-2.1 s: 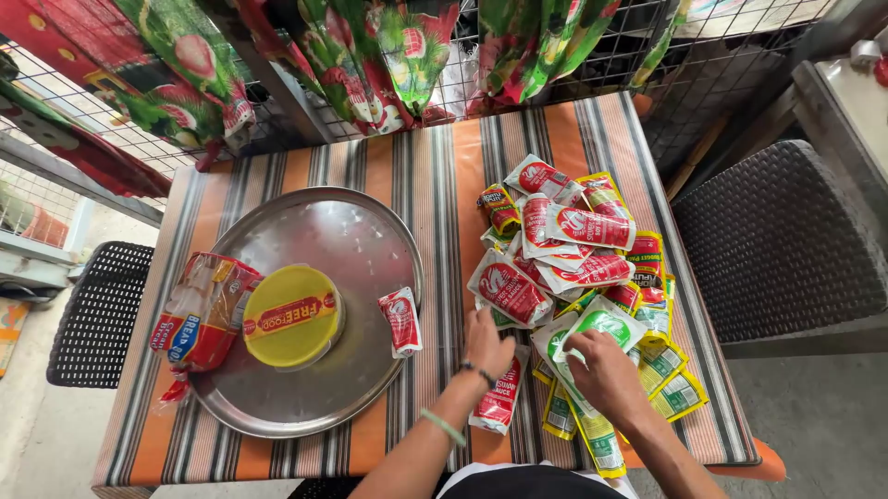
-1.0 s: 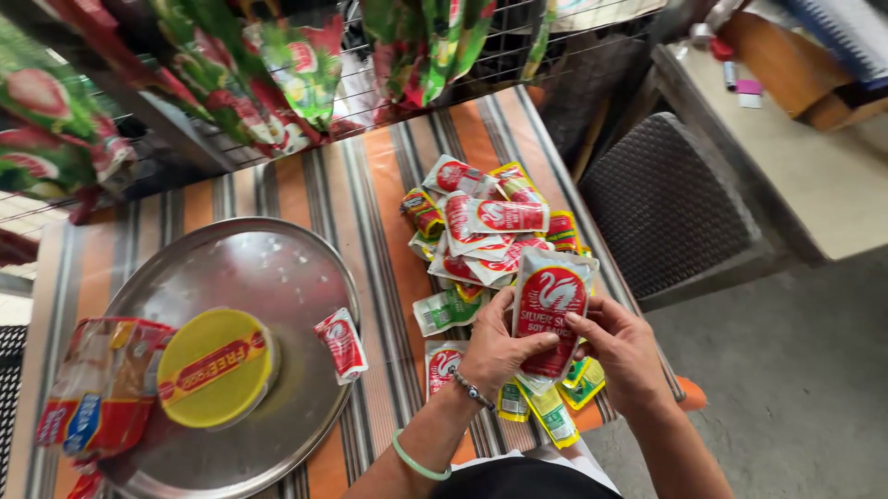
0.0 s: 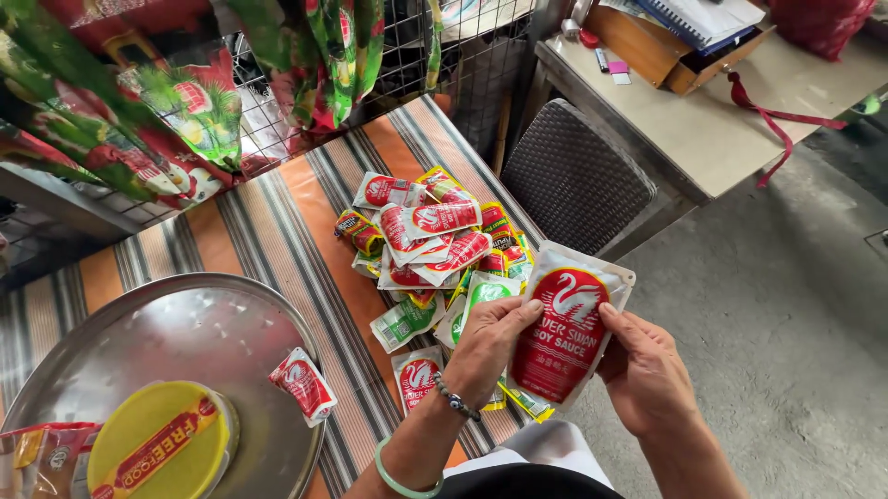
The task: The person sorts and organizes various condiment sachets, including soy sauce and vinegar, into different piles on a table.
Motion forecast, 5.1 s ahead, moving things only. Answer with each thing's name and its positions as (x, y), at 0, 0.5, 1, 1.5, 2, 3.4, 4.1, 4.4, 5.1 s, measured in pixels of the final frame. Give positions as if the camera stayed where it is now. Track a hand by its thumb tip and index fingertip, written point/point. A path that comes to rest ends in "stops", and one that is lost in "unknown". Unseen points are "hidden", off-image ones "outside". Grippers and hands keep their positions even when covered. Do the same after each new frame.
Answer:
red and white soy sauce pouch: (568, 327) (547, 323) (512, 334) (522, 320) (555, 311) (431, 404) (421, 432) (410, 436) (422, 405)
left hand: (534, 303)/(555, 312) (531, 316)/(547, 312) (534, 331)/(546, 315) (503, 284)/(544, 291) (537, 333)/(515, 263) (409, 333)/(386, 316) (425, 390)/(420, 366) (409, 389)/(410, 365) (440, 278)/(441, 272)
right hand: (610, 311)/(587, 313) (600, 301)/(577, 301) (564, 307)/(540, 306) (528, 337)/(530, 293) (585, 304)/(561, 290) (446, 389)/(446, 387) (507, 408)/(476, 398) (514, 393)/(485, 382) (488, 350)/(479, 341)

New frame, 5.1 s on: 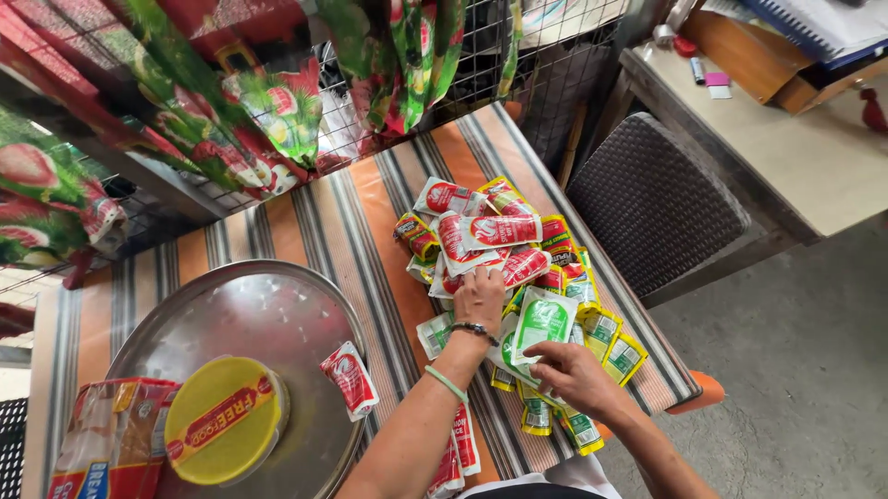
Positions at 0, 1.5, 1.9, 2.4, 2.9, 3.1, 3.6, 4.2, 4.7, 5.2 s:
red and white soy sauce pouch: (516, 269) (616, 357) (631, 352) (627, 346) (658, 362) (664, 362) (675, 364) (687, 361) (679, 334) (473, 363)
left hand: (491, 287)/(492, 281) (608, 405)/(578, 319) (615, 413)/(570, 309) (619, 386)/(609, 321) (642, 402)/(639, 333) (647, 416)/(644, 334) (665, 453)/(664, 334) (614, 422)/(625, 314) (684, 423)/(610, 280) (470, 391)/(443, 350)
right hand: (533, 368)/(525, 357) (627, 350)/(602, 345) (650, 349)/(621, 344) (657, 351)/(669, 317) (694, 351)/(673, 352) (700, 350)/(677, 349) (705, 348)/(683, 347) (713, 345)/(685, 336) (689, 347)/(659, 345) (621, 352)/(604, 338)

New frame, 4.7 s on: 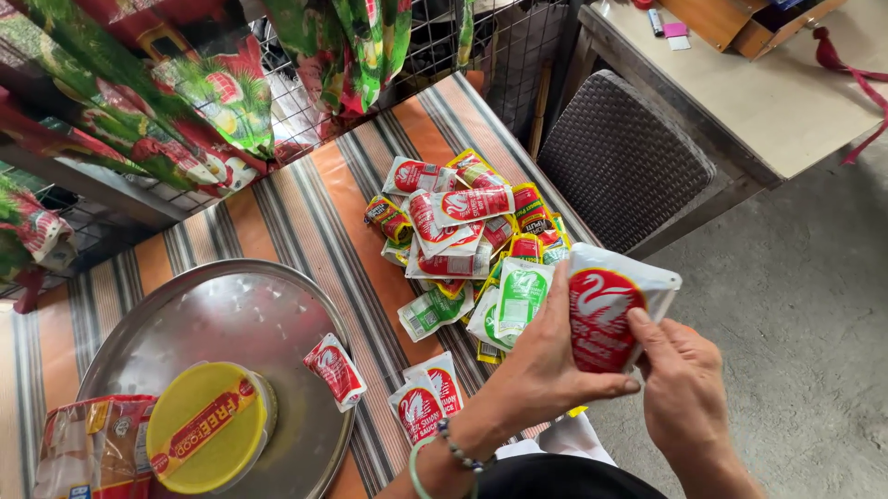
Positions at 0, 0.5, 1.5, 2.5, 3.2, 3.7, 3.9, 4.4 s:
red and white soy sauce pouch: (608, 313) (420, 359) (348, 418) stops
red and white soy sauce pouch: (429, 225) (429, 225) (414, 219) (551, 348) (562, 344) (571, 340) (574, 340) (573, 331)
left hand: (636, 394)/(559, 258) (440, 381)/(411, 344) (416, 248)/(419, 247) (540, 292)/(533, 259) (565, 365)/(571, 317) (546, 371)/(568, 321) (545, 373)/(571, 320) (561, 368)/(559, 280)
right hand: (642, 316)/(615, 317) (579, 328)/(563, 315) (572, 338)/(553, 332) (597, 306)/(573, 300) (624, 294)/(591, 293) (633, 288)/(600, 284) (630, 291)/(598, 284) (620, 286)/(594, 275)

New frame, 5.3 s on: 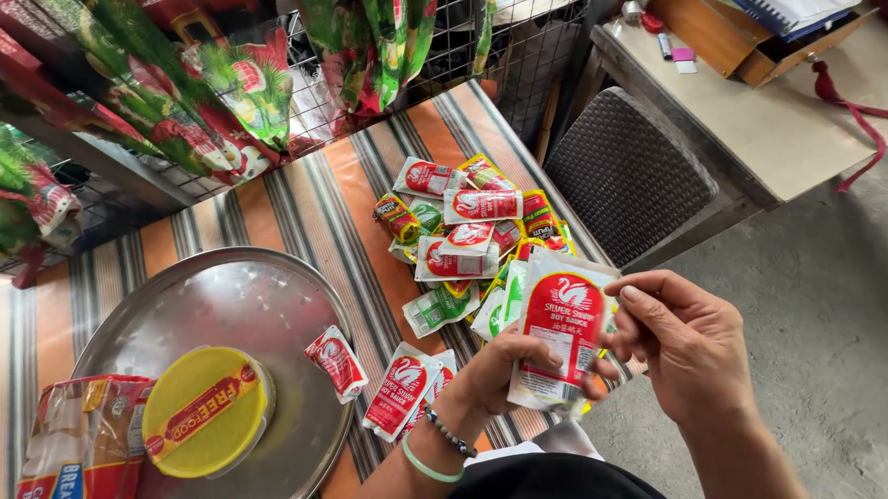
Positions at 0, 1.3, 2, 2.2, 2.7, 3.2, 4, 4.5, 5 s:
red and white soy sauce pouch: (562, 333) (395, 370) stops
red and white soy sauce pouch: (483, 205) (483, 205) (483, 205) (483, 205) (483, 205) (505, 194) (613, 301) (617, 303) (617, 313)
green and white vinegar pouch: (515, 294) (515, 294) (529, 290) (533, 281) (540, 264) (535, 285) stops
left hand: (550, 363)/(594, 336) (429, 294)/(425, 281) (448, 287)/(439, 267) (448, 285)/(440, 270) (465, 207)/(446, 201) (515, 185)/(511, 182) (580, 250)/(587, 235) (625, 372)/(593, 271) (627, 392)/(600, 278)
right hand: (635, 291)/(615, 290) (568, 330)/(564, 320) (537, 404)/(492, 362) (542, 383)/(503, 343) (534, 383)/(501, 326) (553, 325)/(559, 288) (618, 287)/(598, 285) (655, 283)/(621, 280) (655, 290)/(624, 285)

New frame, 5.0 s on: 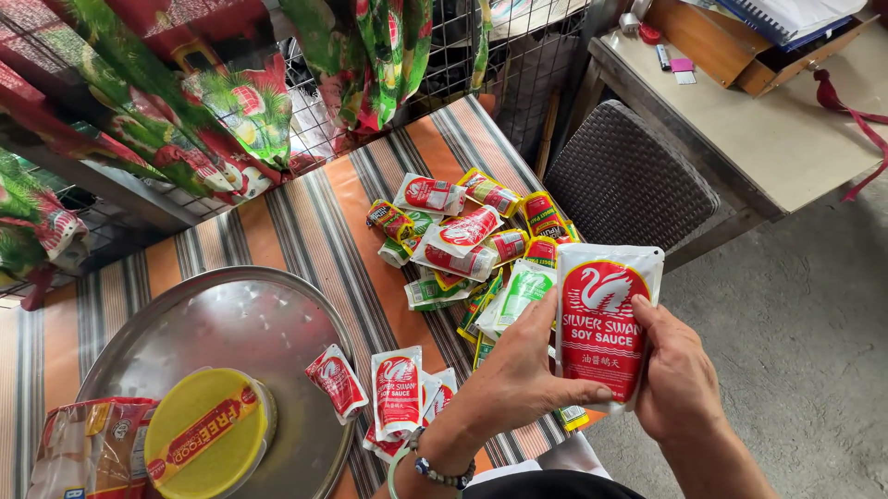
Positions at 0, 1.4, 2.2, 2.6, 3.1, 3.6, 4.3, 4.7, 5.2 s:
red and white soy sauce pouch: (605, 324) (533, 317) (539, 330) (483, 347) (404, 368) (386, 346) stops
red and white soy sauce pouch: (469, 230) (469, 230) (469, 230) (469, 230) (469, 230) (471, 228) (551, 354) (576, 354) (582, 360)
left hand: (616, 404)/(589, 289) (542, 346)/(558, 306) (545, 351)/(569, 315) (490, 363)/(505, 328) (414, 388)/(388, 359) (457, 250)/(467, 232) (563, 298)/(564, 301) (490, 296)/(484, 299) (430, 339)/(424, 329)
right hand: (649, 300)/(618, 295) (590, 329)/(565, 309) (611, 325)/(589, 313) (602, 328)/(585, 318) (592, 333)/(577, 323) (589, 342)/(576, 336) (566, 349)/(556, 334) (595, 332)/(579, 321) (594, 338)/(580, 326)

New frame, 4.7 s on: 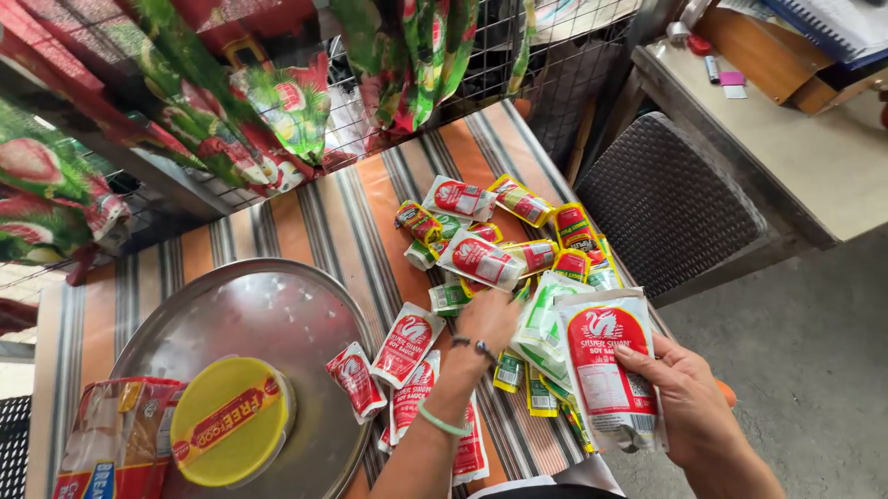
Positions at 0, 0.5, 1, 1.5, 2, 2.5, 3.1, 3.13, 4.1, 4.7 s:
red and white soy sauce pouch: (612, 369) (617, 375) (622, 384) (621, 379) (635, 369) (620, 351) (629, 355) (633, 357) (601, 353) (463, 379)
left hand: (515, 301)/(509, 304) (450, 339)/(445, 329) (434, 345)/(438, 317) (543, 338)/(537, 326) (609, 375)/(588, 314) (644, 385)/(626, 313) (612, 354)/(627, 343) (614, 354)/(629, 342) (597, 338)/(600, 322) (447, 374)/(435, 323)
right hand: (625, 347)/(608, 334) (624, 353)/(609, 339) (631, 354)/(613, 339) (636, 344)/(616, 329) (662, 334)/(630, 322) (689, 333)/(625, 315) (703, 333)/(664, 319) (700, 335)/(661, 321) (638, 335)/(617, 325) (609, 336)/(590, 326)

